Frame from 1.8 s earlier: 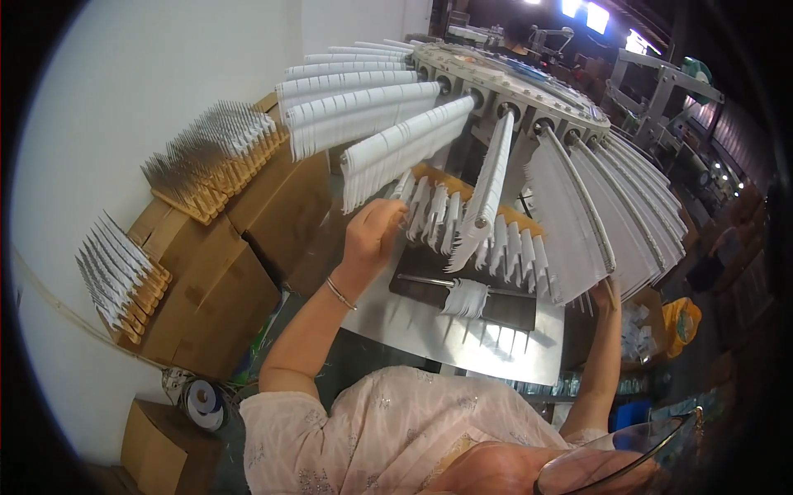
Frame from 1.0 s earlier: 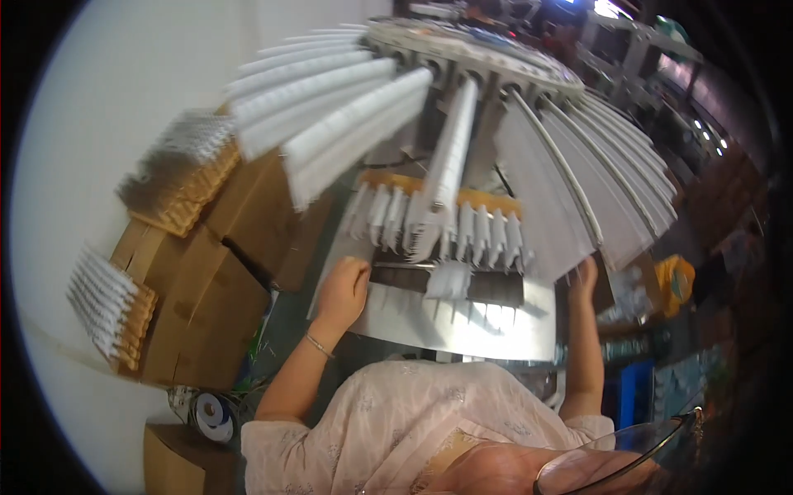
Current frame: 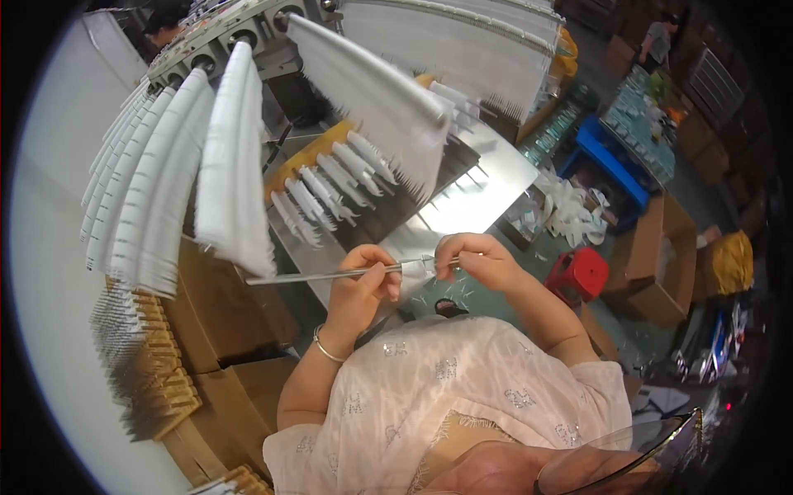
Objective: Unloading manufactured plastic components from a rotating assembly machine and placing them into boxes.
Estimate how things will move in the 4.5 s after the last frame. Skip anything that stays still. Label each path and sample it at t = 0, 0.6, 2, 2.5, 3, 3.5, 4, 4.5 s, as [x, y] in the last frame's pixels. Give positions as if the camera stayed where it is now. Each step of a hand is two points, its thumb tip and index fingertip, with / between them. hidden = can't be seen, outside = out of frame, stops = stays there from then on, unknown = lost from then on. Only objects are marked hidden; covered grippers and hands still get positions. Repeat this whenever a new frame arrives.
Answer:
thin metal rod: [353, 272] [343, 304] [368, 304] [378, 282] [359, 265] [487, 305] [558, 234] [617, 156]
long bunch of white plastic picks: [291, 219] [291, 219] [311, 219] [408, 322] [352, 283] [479, 313] [572, 234] [623, 170]
small bunch of white plastic picks: [416, 271] [413, 326] hidden hidden hidden hidden hidden hidden
left hand: [377, 260]/[384, 257] [404, 322]/[403, 305] [292, 200]/[300, 203] [298, 187]/[309, 183] [314, 205]/[323, 203] [376, 261]/[378, 256] [489, 266]/[484, 283] [620, 231]/[618, 231]
right hand: [460, 258]/[447, 264] [448, 335]/[433, 326] [429, 337]/[416, 331] [490, 363]/[478, 359] [458, 335]/[441, 319] [569, 311]/[564, 307] [628, 231]/[631, 223] [639, 224]/[637, 217]

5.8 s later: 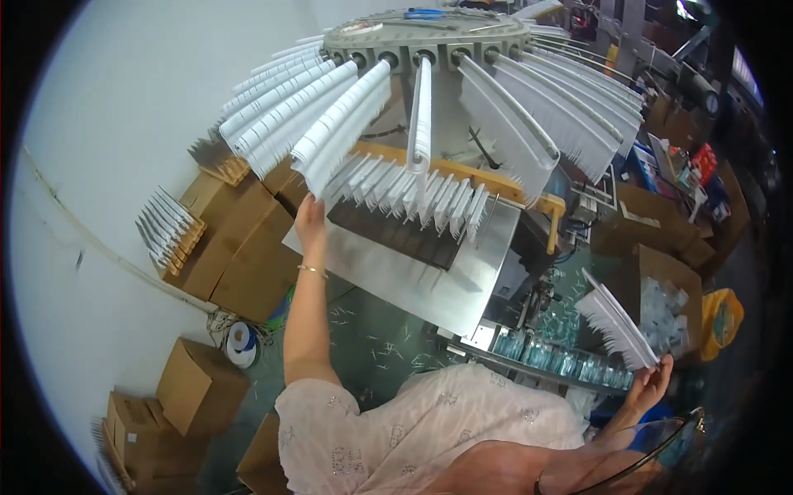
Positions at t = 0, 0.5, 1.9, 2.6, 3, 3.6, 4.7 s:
thin metal rod: [619, 313] [600, 307] [548, 323] [583, 342] [597, 351] [610, 360] [620, 352]
long bunch of white plastic picks: [615, 325] [595, 317] [557, 330] [587, 352] [598, 359] [608, 368] [611, 352]
small bunch of white plastic picks: hidden hidden [459, 281] [528, 300] hidden hidden hidden
left hand: [321, 200]/[319, 195] [332, 181]/[326, 172] [464, 291]/[473, 293] [533, 307]/[535, 312] [558, 321]/[576, 290] [576, 319]/[590, 302] [572, 285]/[581, 282]
right hand: [667, 365]/[664, 361] [656, 352]/[653, 350] [633, 344]/[626, 342] [643, 384]/[637, 381] [646, 399]/[641, 396] [647, 417]/[644, 412] [661, 399]/[658, 391]

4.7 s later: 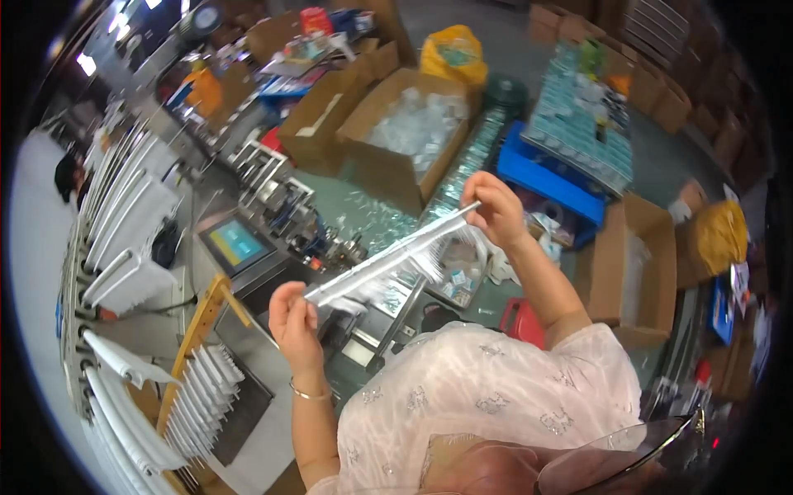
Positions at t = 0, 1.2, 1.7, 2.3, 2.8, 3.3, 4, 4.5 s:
thin metal rod: [394, 251] [255, 117] [183, 96] [153, 118] [150, 124] [154, 119] [272, 194] [275, 413]
long bunch of white plastic picks: [392, 262] [260, 141] [190, 123] [137, 192] stops
left hand: [301, 298]/[302, 285] [203, 167]/[199, 161] [144, 161]/[135, 146] [270, 238]/[264, 232] [291, 281]/[287, 276] [294, 284]/[292, 279] [291, 230]/[276, 216] [297, 433]/[272, 440]
right hand: [483, 188]/[471, 191] [309, 69]/[305, 79] [239, 42]/[233, 52] [165, 103]/[164, 113] [161, 108]/[163, 125] [169, 99]/[167, 117] [283, 126]/[292, 137] [349, 249]/[337, 260]

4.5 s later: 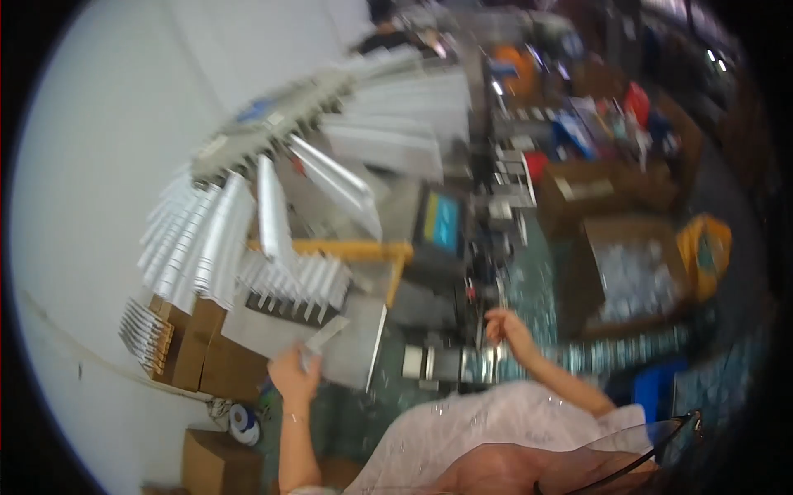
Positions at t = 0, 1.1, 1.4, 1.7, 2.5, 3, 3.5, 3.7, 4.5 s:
bundle of teal wrapped picks: hidden hidden hidden [677, 326] [667, 331] [665, 337] [661, 325] [645, 344] [685, 340]
clear plastic box with label: hidden hidden hidden [665, 286] [665, 286] [666, 293] [627, 351] [605, 348] [674, 326]
left hand: [318, 359]/[299, 342] [286, 391]/[274, 380] [470, 425]/[466, 416] [503, 423]/[499, 419] [659, 285]/[664, 279] [664, 292]/[676, 291] [629, 338]/[632, 329] [616, 349]/[626, 342] [637, 374]/[655, 379]
right hand: [506, 320]/[490, 314] [560, 436]/[563, 436] [594, 398]/[594, 398] [656, 337]/[660, 334] [662, 334]/[666, 339] [659, 345]/[662, 341] [654, 325]/[652, 327] [636, 347]/[632, 345] [669, 354]/[691, 345]

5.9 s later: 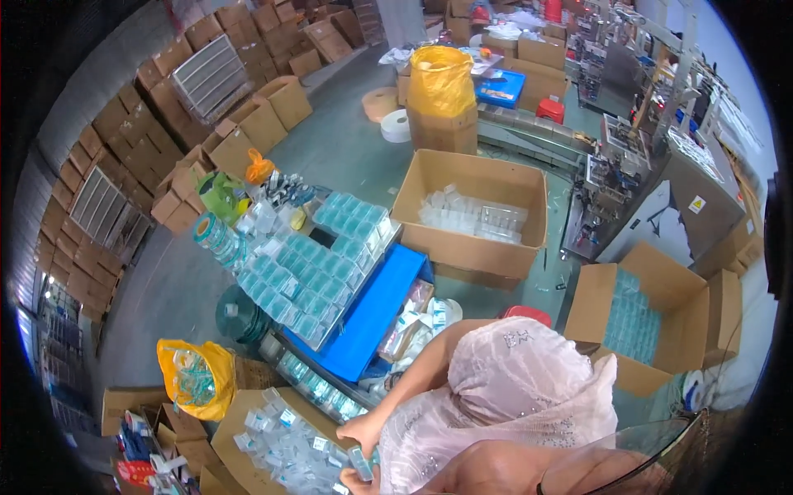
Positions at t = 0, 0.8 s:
bundle of teal wrapped picks: [361, 463] [396, 472]
clear plastic box with label: [359, 463] [402, 465]
left hand: [383, 453]/[349, 439] [387, 470]/[376, 461]
right hand: [369, 453]/[344, 437] [411, 462]/[385, 455]

